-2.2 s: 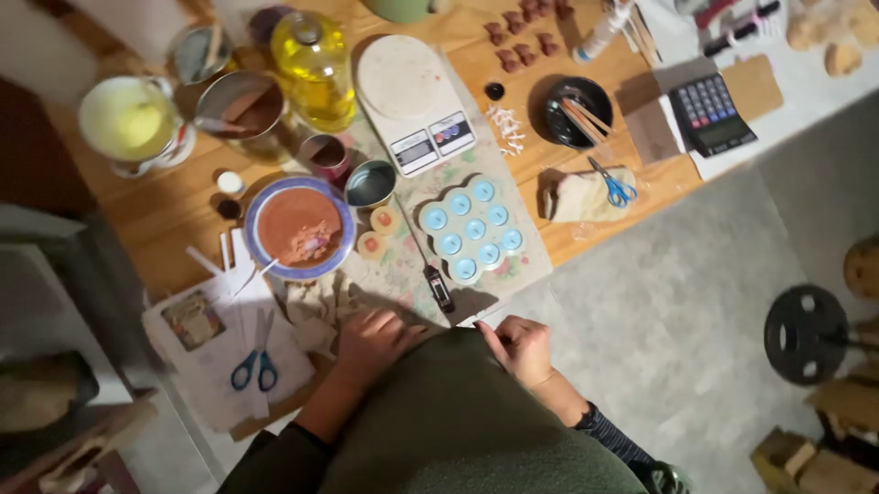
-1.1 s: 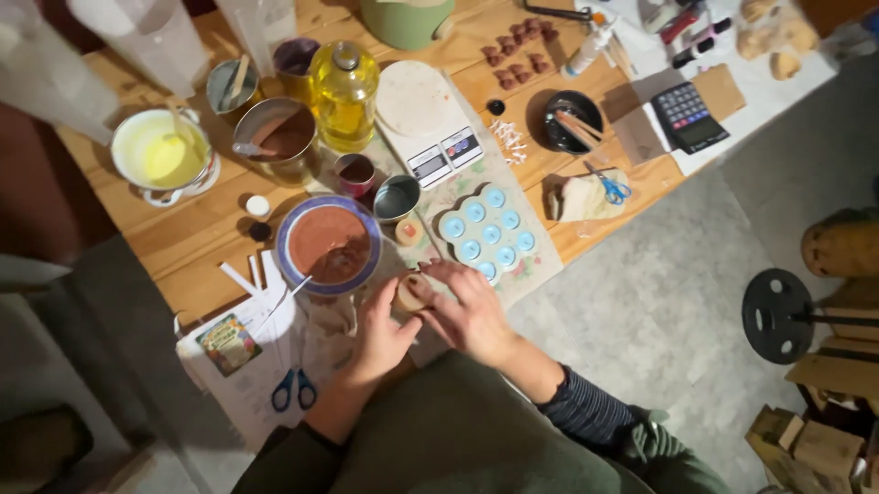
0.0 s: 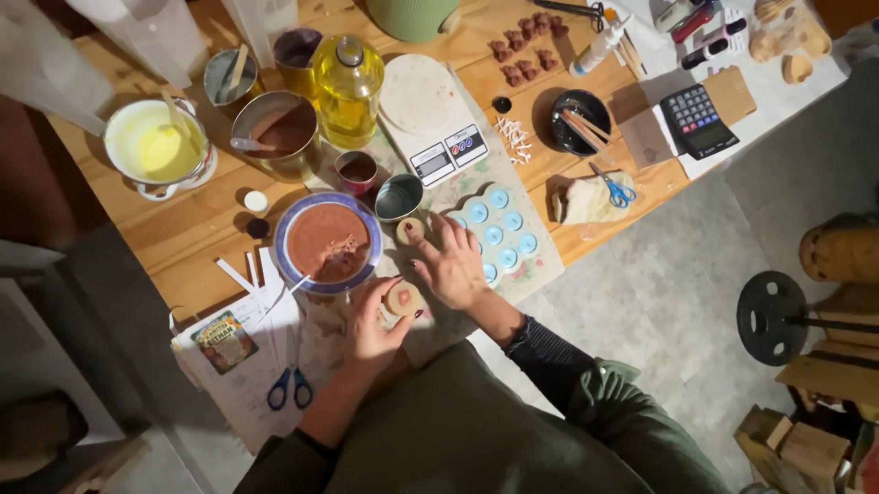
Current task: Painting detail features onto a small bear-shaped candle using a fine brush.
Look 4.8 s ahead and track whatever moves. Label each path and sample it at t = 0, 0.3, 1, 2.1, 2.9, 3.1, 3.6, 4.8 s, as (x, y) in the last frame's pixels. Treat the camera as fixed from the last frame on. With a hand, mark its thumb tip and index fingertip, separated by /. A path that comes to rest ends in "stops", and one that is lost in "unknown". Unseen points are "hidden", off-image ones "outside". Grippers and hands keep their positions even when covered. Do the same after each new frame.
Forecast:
small tan silicone mold: (400, 301) (406, 301) (418, 312) (432, 309) (421, 319) (423, 317) (436, 322) (425, 311)
left hand: (410, 311)/(396, 278) (412, 313)/(399, 281) (415, 312)/(398, 318) (410, 316)/(405, 326) (414, 309)/(400, 321) (419, 313)/(405, 322) (426, 319)/(412, 331) (413, 305)/(403, 313)
right hand: (415, 265)/(410, 231) (438, 287)/(436, 275) (436, 307)/(435, 303) (455, 297)/(456, 301) (431, 318)/(430, 312) (430, 314)/(427, 310) (452, 318)/(449, 333) (443, 306)/(444, 312)

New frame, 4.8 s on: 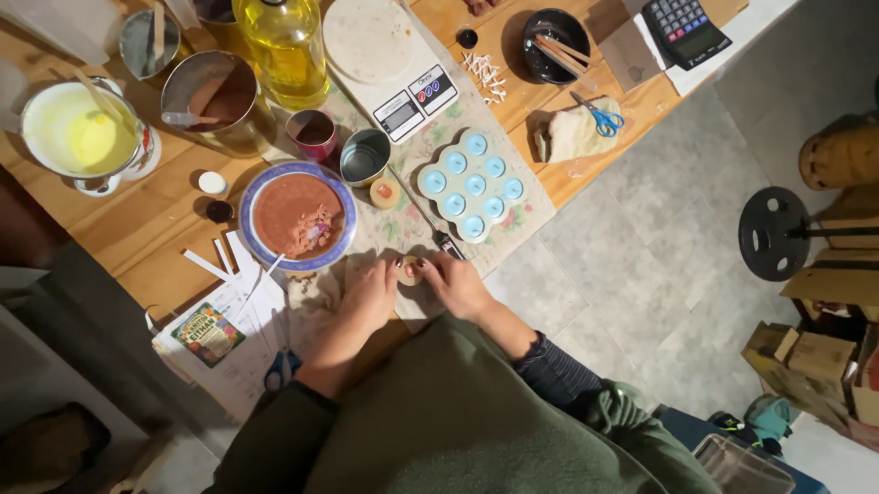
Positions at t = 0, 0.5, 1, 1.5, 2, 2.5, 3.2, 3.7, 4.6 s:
small tan silicone mold: (409, 270) (412, 277) (419, 273) (419, 276) (424, 282) (424, 296) (428, 304) (432, 326) (445, 346)
left hand: (396, 266)/(388, 275) (417, 276)/(394, 286) (399, 275)/(389, 283) (407, 276)/(397, 286) (398, 282)/(397, 284) (418, 319)/(422, 271) (423, 319)/(407, 289) (427, 343)/(409, 312) (416, 338)/(408, 331)
right hand: (425, 263)/(429, 269) (425, 274)/(421, 281) (439, 271)/(446, 281) (439, 271)/(441, 285) (435, 302)/(435, 252) (439, 321)/(423, 265) (442, 318)/(447, 284) (447, 342)/(455, 307) (471, 348)/(486, 328)

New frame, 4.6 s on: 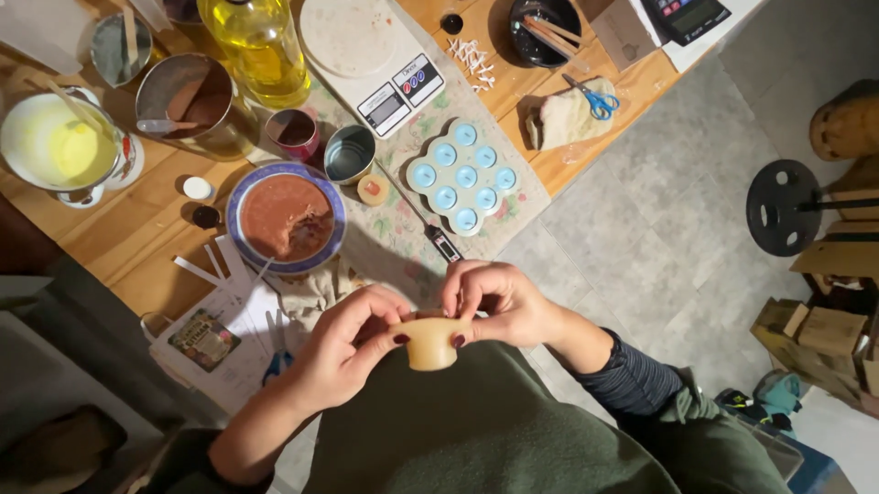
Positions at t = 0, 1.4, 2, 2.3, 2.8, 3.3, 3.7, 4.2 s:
small tan silicone mold: (431, 343) (407, 281) (406, 278) (408, 276) (403, 279) (404, 275) (407, 280) (413, 298)
left hand: (402, 336)/(392, 329) (404, 297)/(391, 278) (404, 293)/(391, 279) (404, 291)/(390, 280) (406, 285)/(387, 272) (404, 278)/(390, 269) (404, 281)/(393, 272) (411, 306)/(400, 290)
right hand: (457, 344)/(472, 323) (422, 294)/(421, 270) (419, 291)/(420, 270) (418, 289)/(421, 264) (413, 289)/(423, 255) (411, 284)/(423, 260) (411, 287)/(426, 266) (419, 308)/(427, 282)

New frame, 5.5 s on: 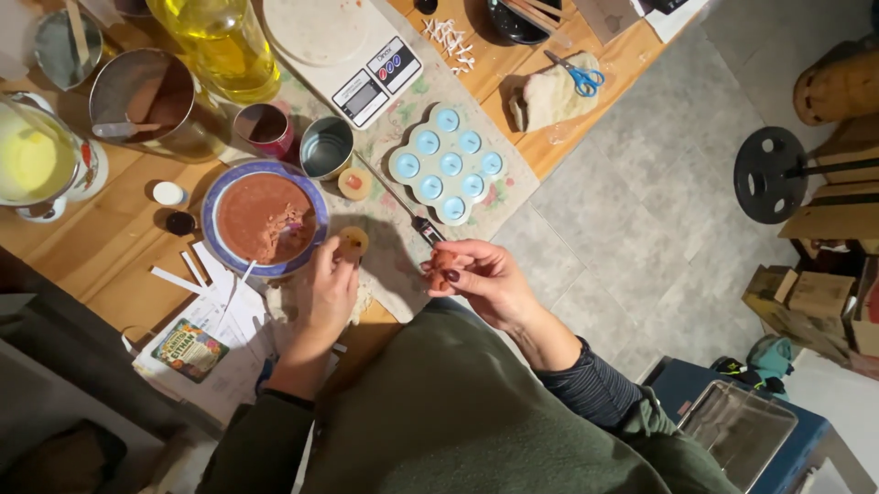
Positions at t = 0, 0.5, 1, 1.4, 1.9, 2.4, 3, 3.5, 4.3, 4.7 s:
small tan silicone mold: (353, 243) (348, 242) (350, 242) (351, 242) (344, 241) (341, 220) (356, 221) stops
small tan silicone mold: (354, 182) (354, 182) (354, 182) (354, 182) (354, 182) (368, 174) (383, 274) (389, 282) (384, 300) (382, 296)
small brown bear candle: (442, 268) (462, 275) (473, 254) (469, 89) (437, 94) stops
left hand: (356, 267)/(353, 249) (354, 263)/(348, 238) (352, 259)/(349, 233) (359, 257)/(346, 222) (353, 246)/(328, 209) (337, 228)/(323, 192) (349, 271)/(349, 273) (381, 281)/(374, 292) (373, 300)/(374, 307) (364, 301)/(358, 312)
right hand: (456, 274)/(440, 247) (479, 275)/(458, 251) (494, 250)/(468, 236) (472, 76)/(472, 64) (421, 82)/(423, 69) (368, 194)/(371, 151) (373, 290)/(395, 262) (397, 276)/(400, 282) (393, 294)/(397, 310) (397, 293)/(405, 299)

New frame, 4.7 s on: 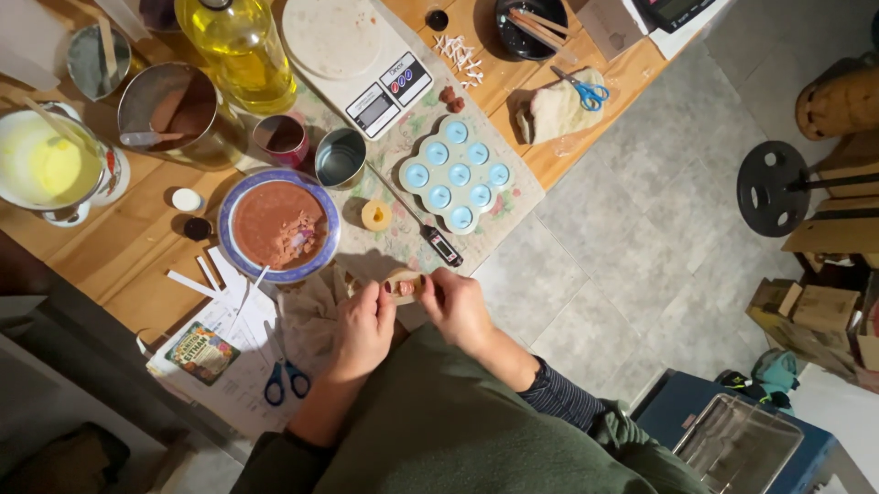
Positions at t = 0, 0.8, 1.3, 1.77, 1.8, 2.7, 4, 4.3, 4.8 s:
left hand: (389, 290)/(383, 302) (403, 299)/(411, 311) (392, 279)/(386, 286) (408, 280)/(393, 297) (405, 280)/(394, 297) (395, 297)/(399, 303) (368, 258)/(366, 256) (368, 267)/(370, 283) (411, 283)/(393, 306)
right hand: (422, 283)/(429, 289) (419, 270)/(421, 272) (410, 283)/(410, 289) (417, 279)/(419, 293) (418, 278)/(419, 291) (420, 281)/(424, 285) (432, 286)/(437, 289) (434, 274)/(436, 288) (414, 281)/(413, 276)

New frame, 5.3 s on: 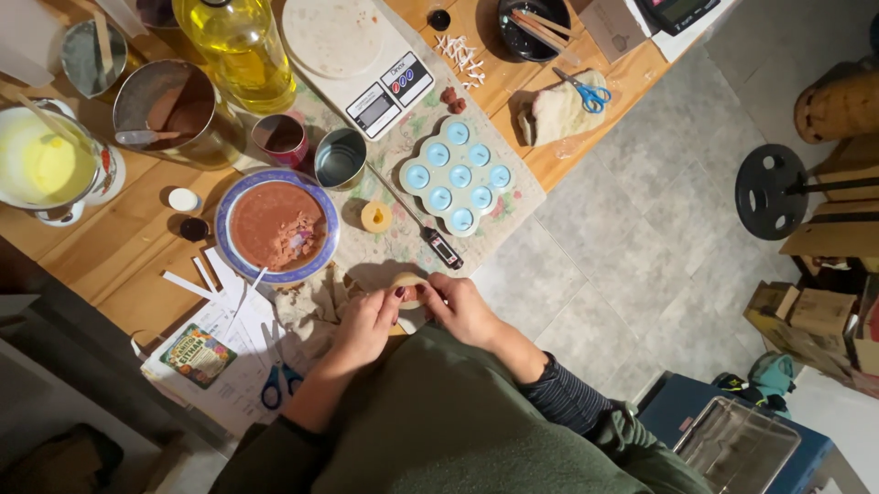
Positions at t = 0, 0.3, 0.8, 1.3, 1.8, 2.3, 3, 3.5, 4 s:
small tan silicone mold: (408, 291) (409, 291) (409, 292) (421, 305) (409, 302) (411, 294) (413, 321) (420, 343) (419, 341)
left hand: (397, 292)/(397, 306) (390, 297)/(383, 307) (394, 292)/(394, 314) (431, 346)/(412, 268) (409, 325)/(404, 273) (410, 312)/(399, 279) (416, 344)/(393, 309) (402, 361)/(395, 339) (382, 335)/(389, 326)
right hand: (423, 289)/(424, 299) (432, 288)/(440, 293) (434, 285)/(440, 297) (430, 315)/(422, 288) (430, 315)/(418, 277) (429, 305)/(435, 284) (431, 332)/(439, 313) (438, 337)/(447, 321) (442, 323)/(449, 321)

